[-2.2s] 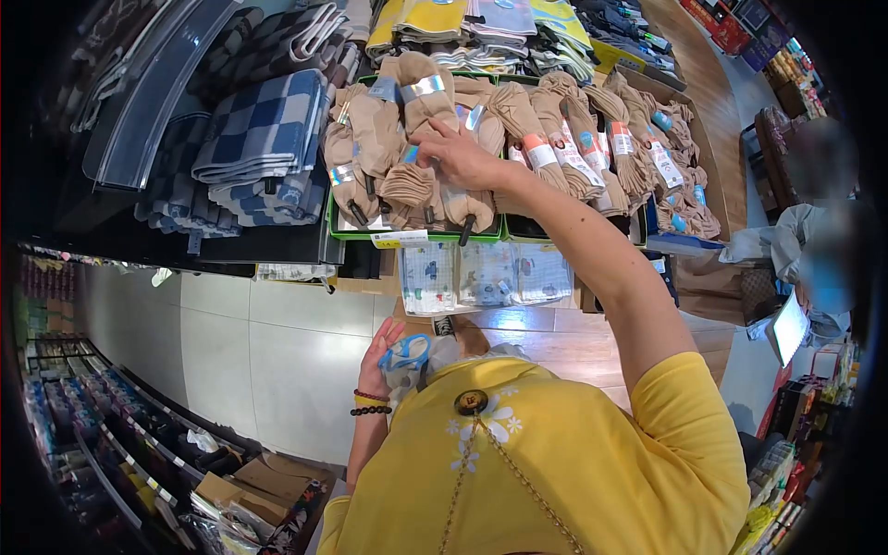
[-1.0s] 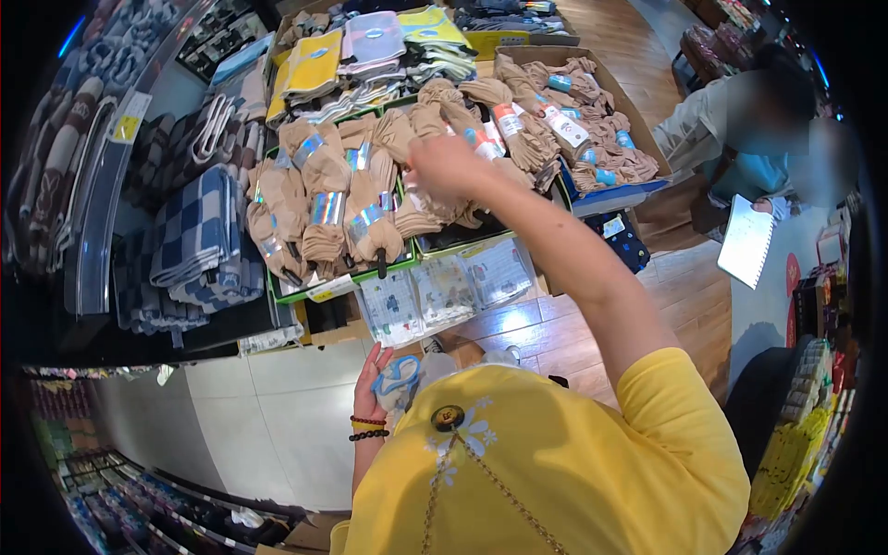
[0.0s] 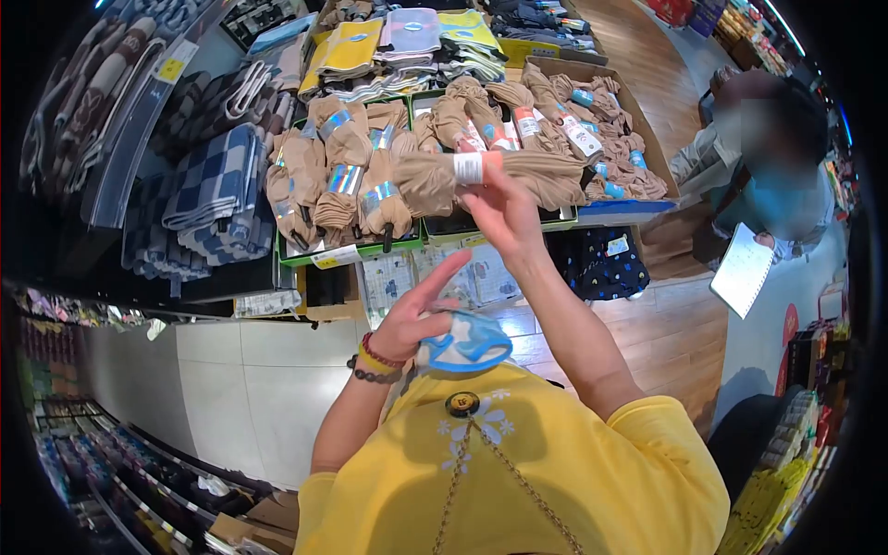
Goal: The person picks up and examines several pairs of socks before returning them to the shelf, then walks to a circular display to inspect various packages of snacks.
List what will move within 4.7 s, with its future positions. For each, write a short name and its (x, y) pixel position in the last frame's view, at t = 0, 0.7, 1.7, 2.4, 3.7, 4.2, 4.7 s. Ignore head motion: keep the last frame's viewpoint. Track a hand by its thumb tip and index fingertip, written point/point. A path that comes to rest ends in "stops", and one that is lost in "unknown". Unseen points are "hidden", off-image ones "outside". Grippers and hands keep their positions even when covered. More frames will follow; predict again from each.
blue and white sock bundle: (465, 341) (463, 347) (477, 362) (480, 364) (465, 371) (469, 374) (473, 371)
beige sock bundle with white and orange label: (483, 175) (479, 273) (491, 237) (492, 240) (485, 234) stops
left hand: (449, 321)/(454, 251) (449, 331)/(457, 250) (478, 348)/(488, 289) (482, 351)/(482, 294) (460, 359)/(468, 313) (466, 364)/(473, 317) (475, 360)/(479, 315)
right hand: (493, 164)/(482, 143) (494, 264)/(481, 241) (496, 258)/(487, 236) (495, 252)/(486, 230) (497, 249)/(480, 226) stops

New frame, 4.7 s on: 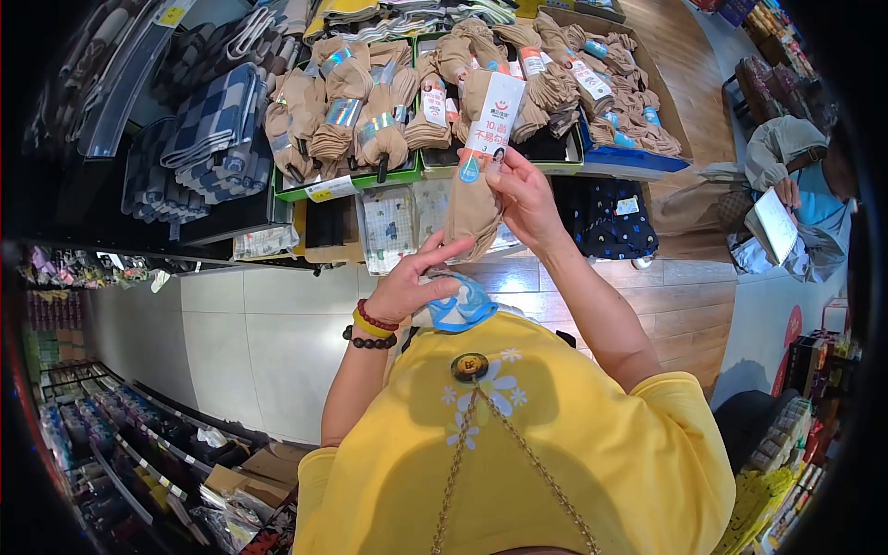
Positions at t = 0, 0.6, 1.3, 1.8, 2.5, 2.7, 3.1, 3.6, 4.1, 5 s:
blue and white sock bundle: (458, 302) (466, 299) (433, 294) (432, 293) (450, 286) (458, 275) (466, 277) (462, 274) (454, 278) (363, 318)
beige sock bundle with white and orange label: (481, 161) (484, 158) (463, 163) (460, 163) (448, 169) (451, 172) (460, 170) (460, 171) (457, 170) (446, 59)
left hand: (460, 289)/(469, 244) (467, 282)/(474, 239) (401, 259)/(443, 229) (395, 260)/(438, 229) (431, 254)/(451, 217) (443, 245)/(461, 208) (448, 245)/(469, 202) (435, 240)/(465, 199) (434, 250)/(465, 211) (325, 297)/(344, 268)
right hand: (492, 174)/(477, 145) (494, 170)/(484, 139) (488, 140)/(464, 134) (472, 152)/(459, 138) (476, 218)/(468, 189) (491, 210)/(485, 180) (511, 203)/(515, 181) (516, 206)/(516, 204) (505, 182)/(494, 178) (438, 34)/(423, 21)

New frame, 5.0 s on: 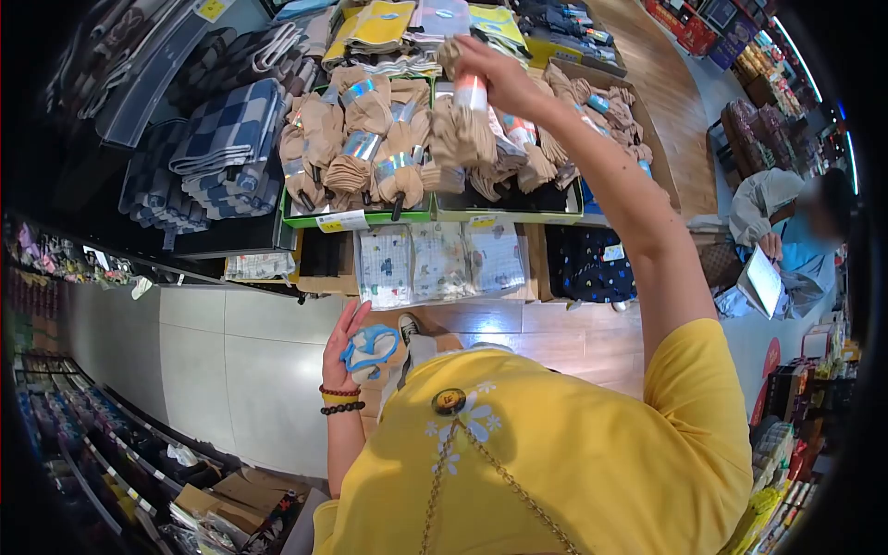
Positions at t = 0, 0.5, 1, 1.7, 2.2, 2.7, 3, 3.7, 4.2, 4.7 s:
blue and white sock bundle: (372, 352) (366, 355) (411, 352) (403, 379) (405, 393) (409, 386) (407, 336) (398, 300) (396, 290) (416, 374)
beige sock bundle with white and orange label: (466, 105) (456, 141) (456, 141) (456, 141) (456, 141) (456, 141) (456, 141) hidden hidden hidden
left hand: (337, 329)/(354, 302) (332, 334)/(348, 307) (382, 321)/(397, 297) (378, 359)/(401, 366) (398, 377)/(406, 383) (409, 372)/(409, 371) (402, 324)/(405, 325) (385, 289)/(388, 294) (391, 278)/(387, 286) (414, 361)/(413, 369)
right hand: (470, 83)/(461, 68) (477, 110)/(448, 90) (446, 198)/(444, 162) (558, 363)/(560, 364) (551, 467)/(551, 469) (542, 463)/(542, 462) (545, 480)/(545, 479) (545, 495)/(544, 494) (552, 489)/(551, 487) (571, 463)/(570, 462)

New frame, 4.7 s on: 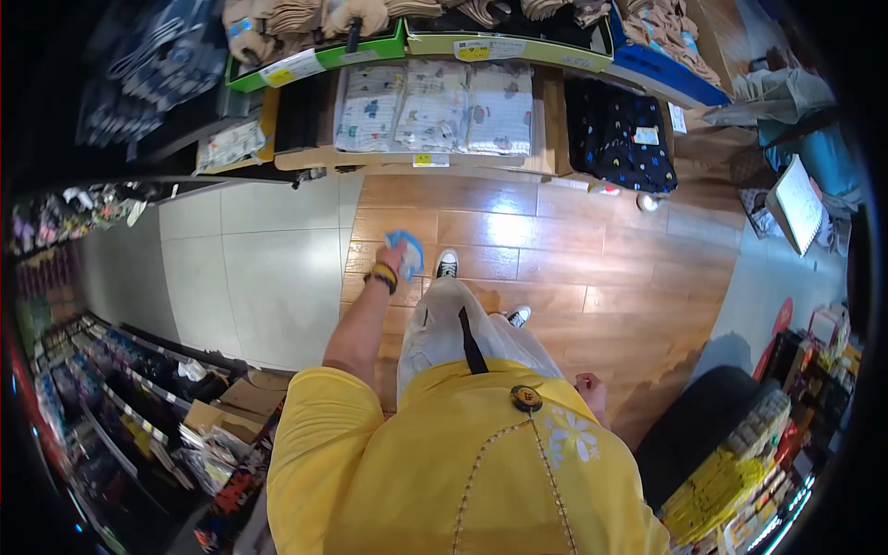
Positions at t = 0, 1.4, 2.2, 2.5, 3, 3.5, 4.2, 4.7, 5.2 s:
blue and white sock bundle: (407, 254) (655, 398) (677, 344) (678, 306) (744, 334) (774, 306) (808, 247) (827, 218) (831, 194)
left hand: (403, 238)/(404, 248) (651, 403)/(665, 391) (682, 344)/(682, 339) (684, 302)/(686, 299) (748, 329)/(749, 328) (779, 300)/(777, 303) (805, 230)/(806, 243) (824, 202)/(824, 213) (828, 178)/(829, 186)
right hand: (577, 378)/(577, 377) (688, 381)/(681, 379) (673, 411)/(677, 402) (671, 408)/(669, 404) (638, 409)/(631, 409) (733, 371)/(728, 371) (808, 262)/(812, 248) (832, 224)/(832, 216) (836, 191)/(833, 188)

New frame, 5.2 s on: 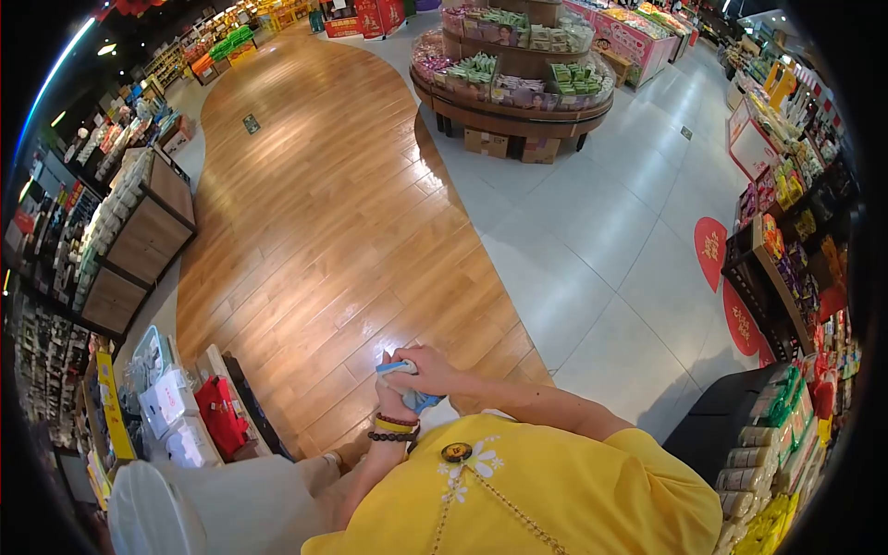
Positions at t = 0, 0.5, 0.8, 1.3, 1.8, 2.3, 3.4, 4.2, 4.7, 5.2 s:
blue and white sock bundle: (407, 383) (397, 230) (426, 195) (460, 77) (420, 83) (361, 155) hidden hidden hidden (467, 60)
left hand: (382, 353)/(411, 347) (375, 214)/(390, 218) (412, 175)/(420, 180) (429, 100)/(435, 108) (411, 87)/(421, 88) (365, 157)/(359, 154) (395, 107)/(392, 110) (400, 89)/(398, 92) (394, 99)/(393, 103) (466, 58)/(468, 56)
right hand: (390, 378)/(394, 367) (394, 219)/(401, 215) (420, 186)/(421, 181) (453, 80)/(454, 80) (427, 84)/(423, 80) (495, 147)/(499, 153) (468, 57)/(481, 56) (475, 53)/(473, 49) (477, 52)/(478, 50) (480, 61)/(494, 56)

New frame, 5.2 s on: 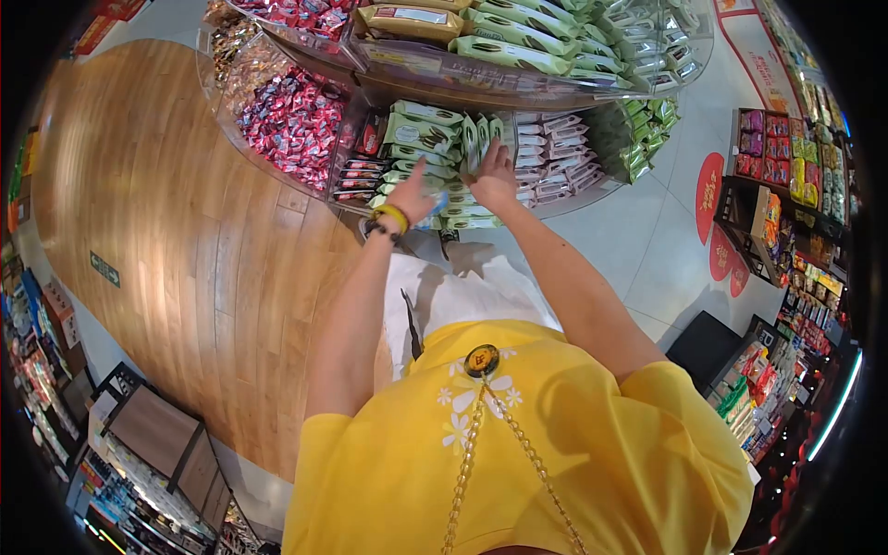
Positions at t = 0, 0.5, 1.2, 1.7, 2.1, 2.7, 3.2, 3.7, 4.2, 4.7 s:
blue and white sock bundle: (436, 204) (441, 172) (395, 168) (407, 150) (395, 166) (410, 153) (407, 152) (391, 167) (363, 303) (389, 354)
bunch of light green snack packets: (479, 140) (475, 137) (487, 149) (459, 198) (462, 196) (463, 197) (467, 204) stops
small bunch of light green snack packets: hidden hidden hidden (478, 146) (478, 146) (478, 146) (475, 131) (470, 153) (468, 162) (463, 160)
left hand: (428, 198)/(417, 157) (442, 170)/(423, 136) (388, 154)/(382, 149) (399, 133)/(392, 123) (395, 145)/(374, 121) (405, 135)/(395, 133) (396, 136)/(386, 134) (377, 155)/(365, 146) (345, 294)/(345, 290) (369, 347)/(371, 344)
right hand: (467, 181)/(499, 141) (456, 150)/(492, 124) (477, 172)/(514, 136) (483, 224)/(477, 173) (483, 215)/(488, 166) (481, 216)/(489, 168) (462, 156)/(499, 131) (479, 172)/(466, 149) (477, 166)/(465, 161) (453, 152)/(441, 149)

